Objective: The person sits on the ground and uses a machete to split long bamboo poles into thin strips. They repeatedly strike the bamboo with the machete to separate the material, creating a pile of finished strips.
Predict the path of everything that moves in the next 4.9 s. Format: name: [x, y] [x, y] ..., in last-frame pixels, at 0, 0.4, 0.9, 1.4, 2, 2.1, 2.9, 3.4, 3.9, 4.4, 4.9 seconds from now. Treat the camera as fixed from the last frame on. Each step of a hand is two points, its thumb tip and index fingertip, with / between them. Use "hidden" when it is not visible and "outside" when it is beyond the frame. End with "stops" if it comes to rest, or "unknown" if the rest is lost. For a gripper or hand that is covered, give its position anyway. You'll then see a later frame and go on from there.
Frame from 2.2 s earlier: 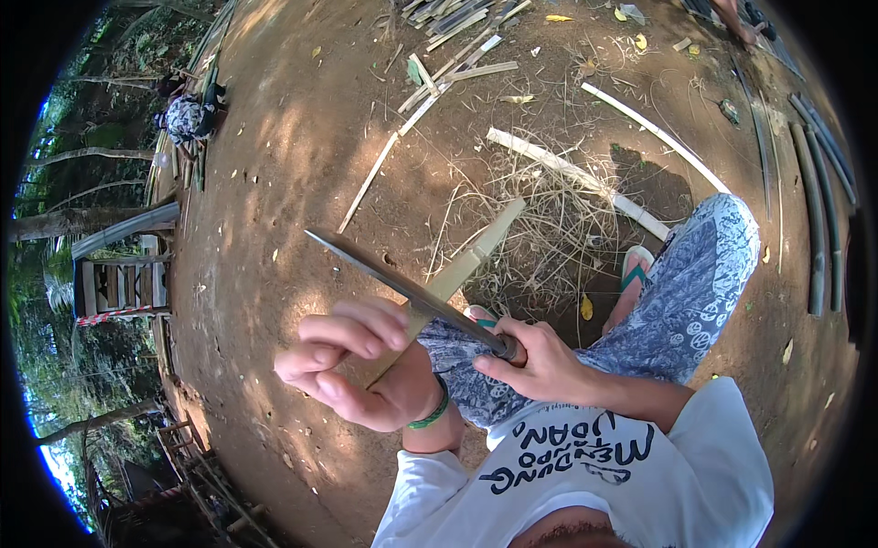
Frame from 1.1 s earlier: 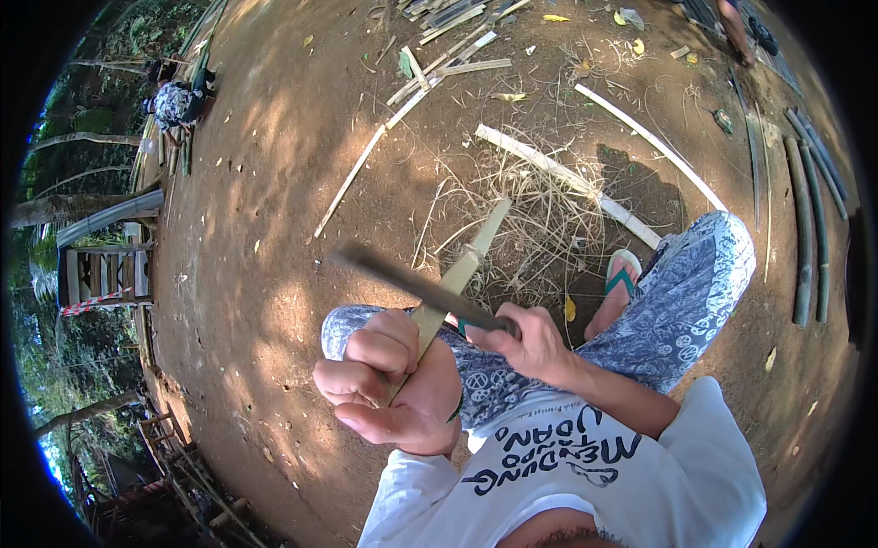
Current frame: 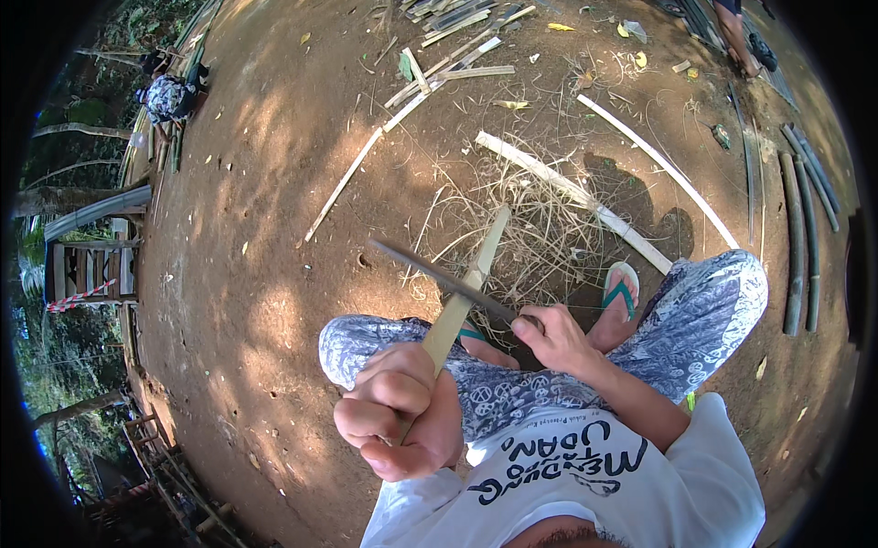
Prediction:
machete: [460, 288] [488, 262] [445, 319] [491, 251] [487, 249] [468, 287] [480, 169] [547, 19] [547, 3] [475, 200] [481, 183]
flat bamboo strip: [461, 304] [454, 289] [444, 274] [454, 289] [451, 280] [445, 282] [448, 297] [519, 143] [537, 116] [504, 93] [500, 122]
left hand: [361, 457]/[395, 424] [374, 474]/[399, 444] [331, 461]/[369, 438] [368, 478]/[392, 447] [366, 478]/[390, 443] [367, 481]/[392, 447] [331, 542]/[363, 506] [406, 416]/[414, 332] [518, 269]/[518, 249] [532, 209]/[534, 199] [519, 249]/[511, 217]
right hand: [518, 311]/[529, 325] [529, 300]/[544, 318] [504, 333]/[521, 333] [523, 292]/[544, 304] [523, 286]/[536, 297] [516, 301]/[529, 306] [485, 218]/[490, 239] [523, 94]/[527, 94] [551, 92]/[552, 98] [566, 196]/[578, 190] [579, 177]/[588, 168]

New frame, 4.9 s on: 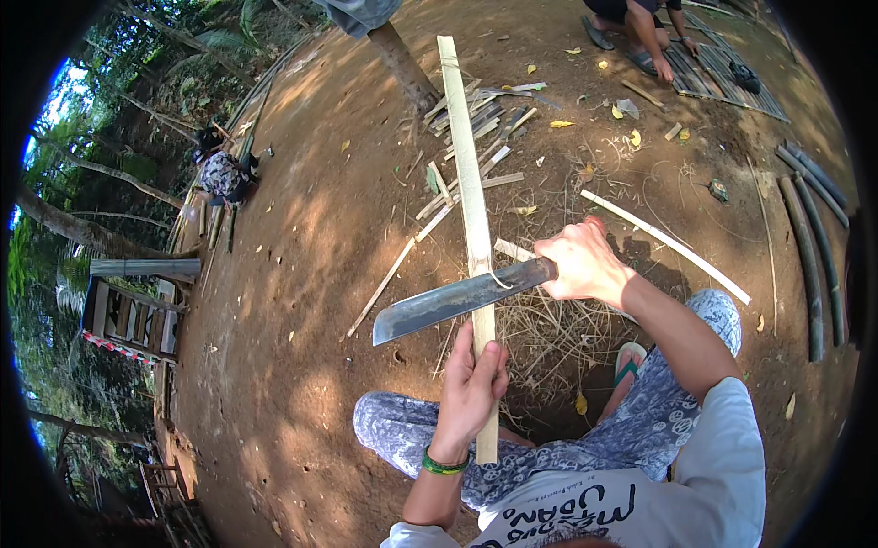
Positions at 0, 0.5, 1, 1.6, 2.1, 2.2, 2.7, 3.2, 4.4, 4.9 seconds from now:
machete: [473, 293] [472, 301] [474, 316] [512, 218] [505, 177] [482, 262] [513, 189] [484, 273] [546, 154] [511, 136]
flat bamboo strip: [477, 247] [479, 269] [482, 283] [496, 330] [467, 349] [469, 332] [507, 339] [488, 323] [510, 349] [430, 291]
left hand: [495, 342]/[493, 318] [499, 357]/[499, 337] [503, 382]/[502, 363] [480, 471]/[483, 449] [467, 477]/[470, 458] [472, 458]/[474, 438] [481, 488]/[480, 467] [485, 468]/[482, 448] [469, 517]/[463, 498] [460, 403]/[455, 405]
right hand: [551, 277]/[558, 269] [546, 290]/[550, 280] [549, 285]/[552, 276] [576, 221]/[581, 215] [576, 212]/[583, 211] [553, 265]/[562, 260] [571, 222]/[580, 222] [551, 285]/[557, 278] [594, 192]/[600, 192] [559, 197]/[575, 201]

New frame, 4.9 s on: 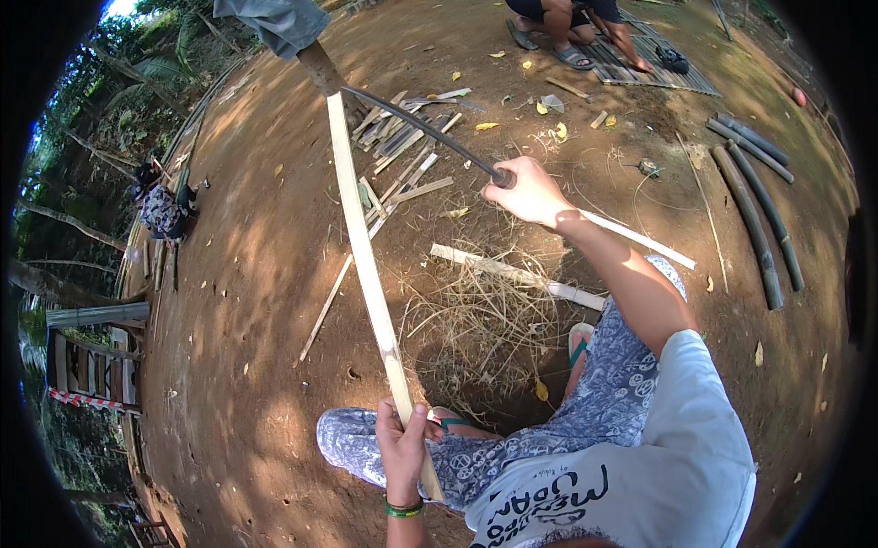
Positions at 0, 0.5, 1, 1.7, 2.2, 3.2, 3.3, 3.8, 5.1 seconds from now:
machete: [439, 136] [393, 319] [406, 338] [405, 365] [400, 292] [531, 103] [524, 120] [402, 290] [400, 363]
flat bamboo strip: [373, 295] [388, 259] [410, 263] [398, 270] [422, 274] [416, 360] [387, 351] [380, 278] [409, 264]
left hand: [419, 401]/[414, 404] [439, 325]/[430, 323] [450, 346]/[443, 361] [455, 358]/[441, 355] [469, 364]/[450, 360] [465, 525]/[450, 523] [424, 479]/[429, 459] [396, 360]/[391, 329] [422, 349]/[430, 325]
right hand: [490, 189]/[506, 191] [469, 302]/[476, 294] [475, 303]/[473, 290] [476, 307]/[474, 297] [473, 279]/[480, 273] [552, 134]/[561, 135] [558, 150]/[566, 150] [467, 292]/[479, 285] [473, 322]/[475, 312]

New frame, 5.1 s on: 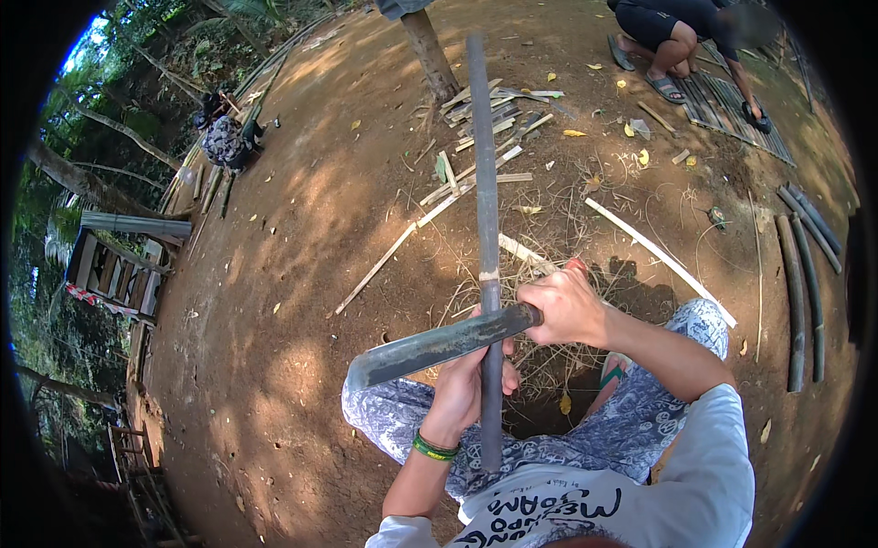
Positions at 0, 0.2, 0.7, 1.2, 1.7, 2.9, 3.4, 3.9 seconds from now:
machete: [453, 341] [453, 348] [511, 186] [548, 138] [481, 277] [577, 103] [493, 197] [581, 170]
flat bamboo strip: [488, 247] [497, 245] [516, 269] [515, 282] [475, 287] [445, 225] [322, 233] [422, 309]
left hand: [481, 332]/[493, 311] [489, 331]/[499, 312] [485, 384]/[493, 351] [470, 423]/[481, 390] [451, 421]/[461, 387] [441, 382]/[432, 348] [448, 243]/[426, 236] [512, 275]/[508, 259]
right hand: [533, 319]/[539, 309] [529, 321]/[536, 311] [558, 233]/[569, 235] [591, 185]/[607, 187] [561, 268]/[564, 257] [567, 179]/[560, 183] [509, 273]/[506, 281] [545, 207]/[551, 213]

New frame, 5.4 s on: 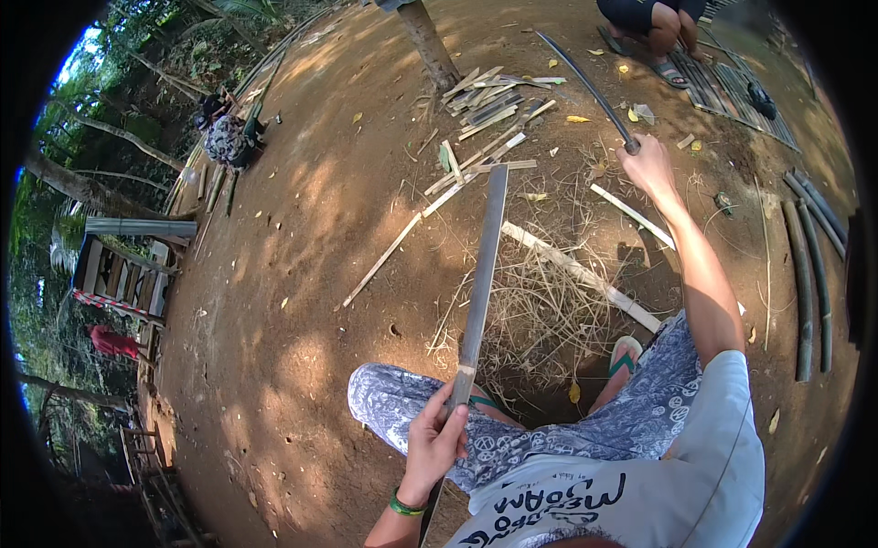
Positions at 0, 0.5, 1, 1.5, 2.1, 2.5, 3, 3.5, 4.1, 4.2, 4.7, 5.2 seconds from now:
machete: [601, 99] [455, 305] [461, 286] [576, 122] [454, 297] [454, 301] [542, 137] [451, 324] [465, 302] [464, 307] [544, 138] [454, 324]
flat bamboo strip: [471, 342] [477, 317] [481, 327] [457, 363] [475, 332] [476, 330] [472, 346] [465, 322] [465, 335] [463, 338] [457, 359] [471, 316]
left hand: [466, 408]/[455, 380] [471, 335]/[476, 309] [469, 372]/[484, 347] [432, 436]/[464, 414] [460, 349]/[484, 332] [463, 358]/[480, 332] [455, 403]/[476, 380] [456, 351]/[471, 333] [455, 374]/[467, 350] [454, 379]/[467, 355] [442, 408]/[466, 396] [462, 341]/[488, 336]
right hand: [614, 150]/[621, 159] [526, 300]/[530, 287] [538, 271]/[543, 264] [601, 174]/[609, 179] [528, 298]/[532, 287] [530, 289]/[535, 281] [574, 192]/[584, 194] [525, 316]/[528, 301] [540, 288]/[538, 276] [540, 288]/[538, 276] [578, 192]/[588, 191] [530, 308]/[534, 296]

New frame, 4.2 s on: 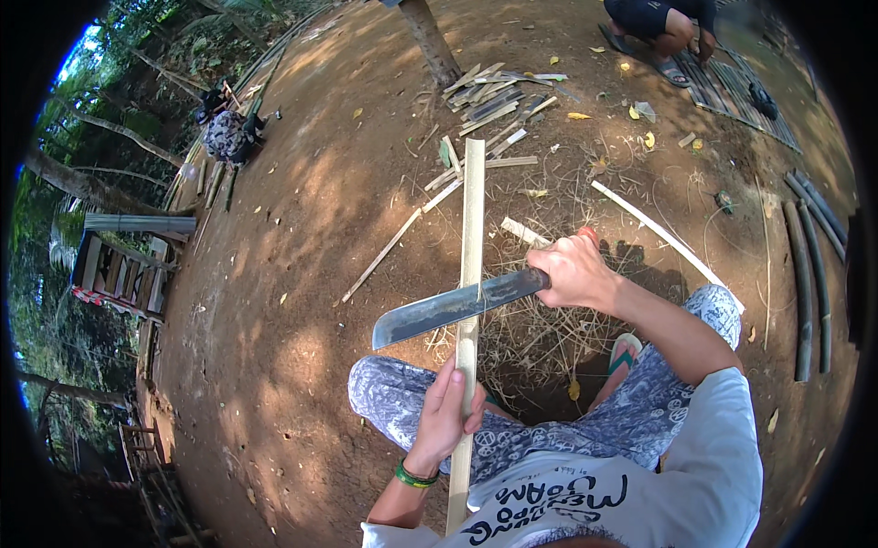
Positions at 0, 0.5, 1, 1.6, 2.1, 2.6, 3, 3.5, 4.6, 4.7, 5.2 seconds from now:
machete: [469, 300] [552, 131] [459, 317] [513, 169] [519, 163] [455, 324] [453, 336] [467, 263] [524, 115] [515, 137] [524, 127]
flat bamboo strip: [468, 332] [461, 353] [476, 309] [480, 353] [450, 340] [472, 331] [477, 309] [479, 333] [457, 300] [470, 277] [501, 245]
left hand: [458, 372]/[471, 348] [446, 402]/[470, 390] [467, 334]/[493, 330] [462, 397]/[487, 397] [453, 379]/[476, 385] [471, 346]/[482, 364] [471, 331]/[487, 354] [468, 353]/[483, 379] [454, 318]/[460, 335] [464, 305]/[464, 317] [473, 295]/[468, 285]
right hand: [546, 282]/[544, 270] [586, 186]/[596, 186] [536, 302]/[540, 290] [576, 206]/[584, 201] [568, 211]/[582, 208] [534, 313]/[539, 303] [534, 324]/[535, 308] [544, 276]/[548, 264] [540, 211]/[542, 217] [530, 219]/[534, 222] [557, 199]/[563, 209]

